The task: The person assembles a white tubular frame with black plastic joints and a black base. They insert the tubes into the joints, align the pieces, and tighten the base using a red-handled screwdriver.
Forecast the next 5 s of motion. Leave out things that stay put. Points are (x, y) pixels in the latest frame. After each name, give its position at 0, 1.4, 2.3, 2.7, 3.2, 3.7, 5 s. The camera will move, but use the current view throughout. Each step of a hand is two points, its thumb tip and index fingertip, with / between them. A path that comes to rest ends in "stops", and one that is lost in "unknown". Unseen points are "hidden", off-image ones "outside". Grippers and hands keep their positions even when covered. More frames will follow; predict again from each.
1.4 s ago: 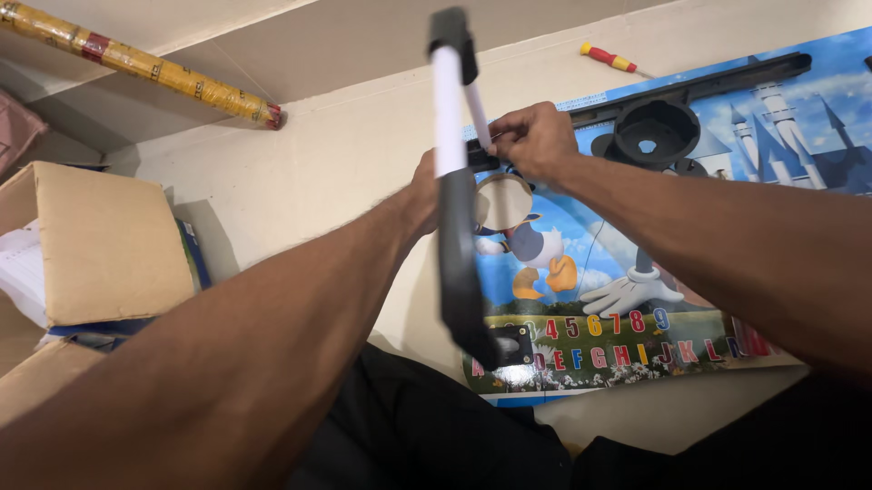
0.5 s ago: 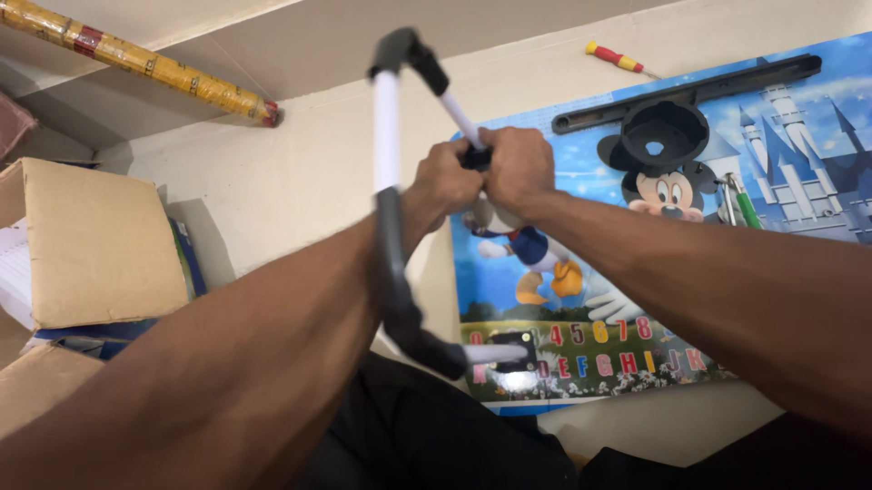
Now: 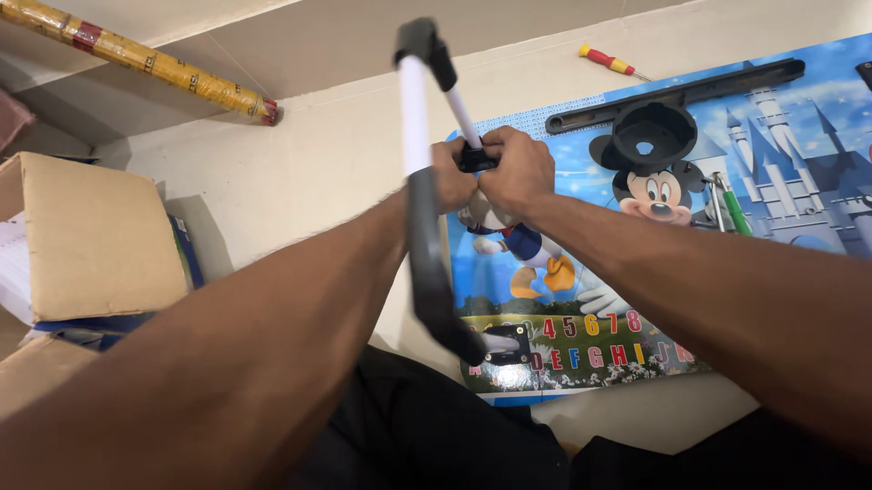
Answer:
white tubular leg frame with black corners: (421, 184) (459, 172) (471, 165) (490, 156) (544, 155) (556, 155) (512, 166)
left hand: (470, 181)/(474, 155) (474, 163)/(473, 160) (469, 358)/(477, 318) (490, 372)/(488, 325) (494, 377)/(493, 337) (495, 380)/(496, 343) (494, 373)/(500, 350)
right hand: (489, 173)/(482, 140) (479, 173)/(473, 153) (525, 333)/(520, 313) (532, 358)/(525, 333) (526, 358)/(527, 340) (530, 355)/(524, 343) (513, 360)/(516, 349)

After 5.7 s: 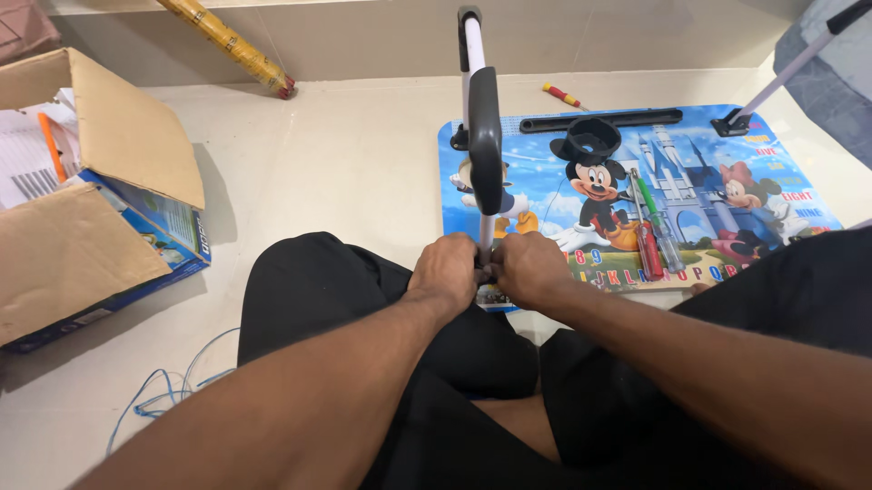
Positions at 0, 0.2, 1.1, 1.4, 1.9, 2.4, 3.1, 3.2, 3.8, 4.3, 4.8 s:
white tubular leg frame with black corners: (484, 106) (492, 105) (477, 99) (474, 100) (477, 88) (484, 86) stops
small metal screw: hidden hidden hidden hidden hidden (538, 231) (635, 194) (632, 196) (599, 193) (583, 203) (561, 215)
left hand: (485, 275)/(470, 266) (485, 275)/(478, 262) (472, 242)/(467, 230) (471, 240)/(468, 226) (486, 250)/(465, 228) (524, 248)/(520, 247) (607, 206)/(602, 203) (604, 211)/(602, 204) (594, 195)/(587, 188) (574, 207)/(567, 200) (554, 215)/(542, 205)
right hand: (492, 270)/(499, 272) (496, 282)/(497, 266) (496, 262)/(496, 234) (499, 263)/(494, 233) (510, 255)/(516, 228) (540, 239)/(540, 228) (643, 198)/(645, 197) (639, 199)/(642, 195) (604, 198)/(604, 193) (586, 217)/(587, 219) (567, 218)/(569, 215)

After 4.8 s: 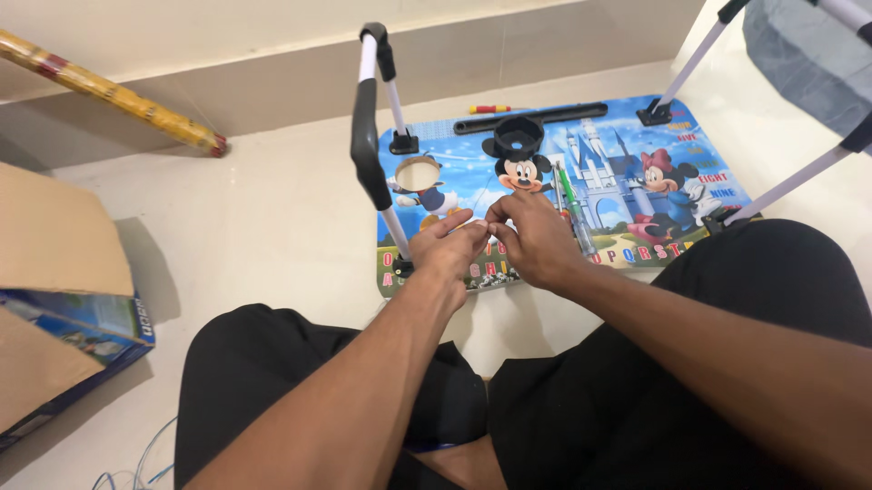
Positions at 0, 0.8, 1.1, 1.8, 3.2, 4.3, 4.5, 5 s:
white tubular leg frame with black corners: (365, 120) (365, 120) (365, 120) (381, 154) (390, 155) stops
small metal screw: (488, 225) (424, 269) (415, 274) (419, 287) stops
left hand: (481, 226)/(471, 214) (416, 265)/(408, 242) (409, 267)/(404, 248) (404, 281)/(406, 254) (411, 282)/(406, 256) (413, 282)/(412, 262) stops
right hand: (491, 228)/(494, 225) (421, 281)/(418, 258) (414, 286)/(420, 272) (422, 292)/(426, 288) (424, 291)/(431, 291) (420, 291)/(426, 295) stops

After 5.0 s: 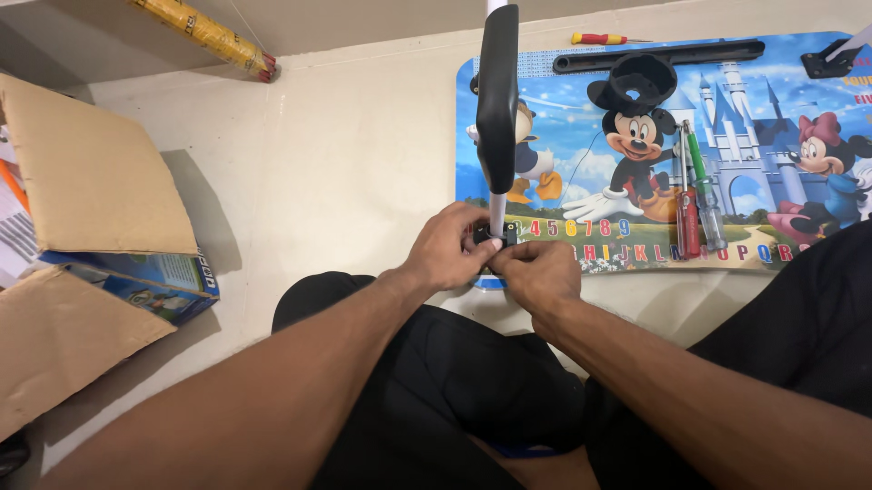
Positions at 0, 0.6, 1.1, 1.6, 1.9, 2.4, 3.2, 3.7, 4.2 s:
white tubular leg frame with black corners: (497, 93) (508, 88) (486, 82) (502, 83) (506, 81) (493, 80) (484, 80) (468, 81) (466, 69)
small metal screw: (493, 256) (495, 251) (500, 249) (499, 249) (501, 248) (502, 246) (502, 245) (502, 248) (503, 134)
left hand: (492, 246)/(489, 222) (504, 233)/(492, 226) (500, 234)/(503, 226) (499, 234)/(502, 228) (500, 235)/(501, 229) (499, 232)/(494, 224) (509, 217)/(490, 224) (504, 224)/(488, 226) (487, 241)/(479, 226)
right hand: (494, 259)/(502, 264) (498, 259)/(503, 263) (501, 257)/(508, 263) (493, 259)/(507, 263) (498, 256)/(507, 263) (503, 253)/(510, 259) (505, 252)/(508, 257) (504, 256)/(510, 260) (509, 145)/(484, 157)

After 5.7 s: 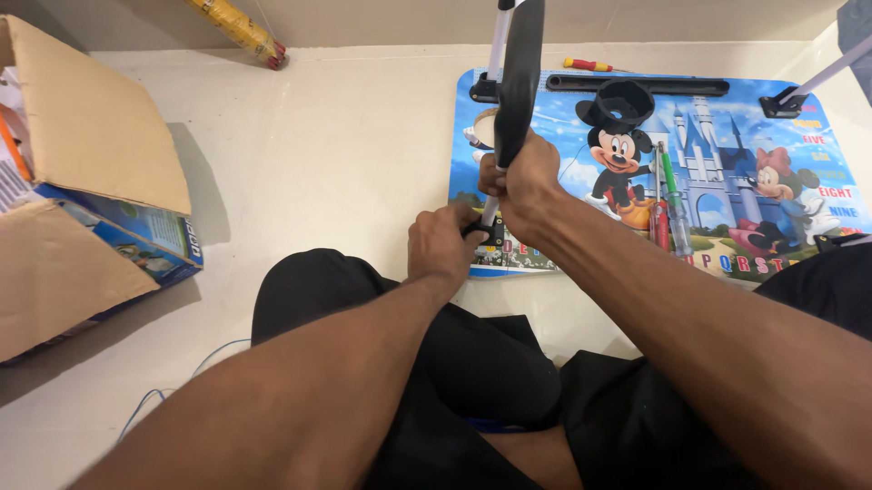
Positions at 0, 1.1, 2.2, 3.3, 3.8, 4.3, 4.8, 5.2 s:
white tubular leg frame with black corners: (519, 75) (519, 81) (519, 99) (500, 114) (471, 101) (444, 96) (440, 100) (434, 97)
left hand: (482, 235)/(475, 217) (476, 242)/(481, 210) (479, 246)/(488, 225) (502, 232)/(482, 227) (501, 227)/(477, 224) (495, 220)/(476, 226) stops
right hand: (509, 135)/(510, 152) (518, 148)/(501, 156) (483, 251)/(481, 258) (487, 253)/(488, 258) (488, 247)/(489, 256) (487, 250)/(485, 260) (489, 246)/(488, 251) (490, 248)/(490, 250)

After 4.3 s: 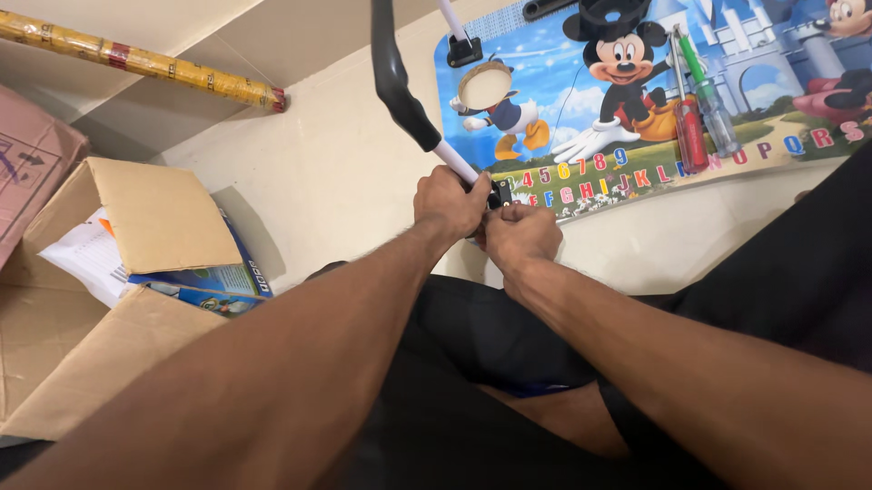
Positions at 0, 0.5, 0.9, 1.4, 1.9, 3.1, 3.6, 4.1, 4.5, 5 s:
white tubular leg frame with black corners: (390, 71) (386, 77) (376, 79) (358, 91) (368, 92) (366, 91) (368, 93) (375, 90) (366, 92) (362, 91)
right hand: (486, 214)/(487, 225) (491, 208)/(492, 213) (493, 209)/(496, 210) (497, 201)/(495, 208) (496, 202)/(494, 209) (488, 212)/(494, 209) (495, 198)/(491, 207) (499, 206)/(503, 203) stops

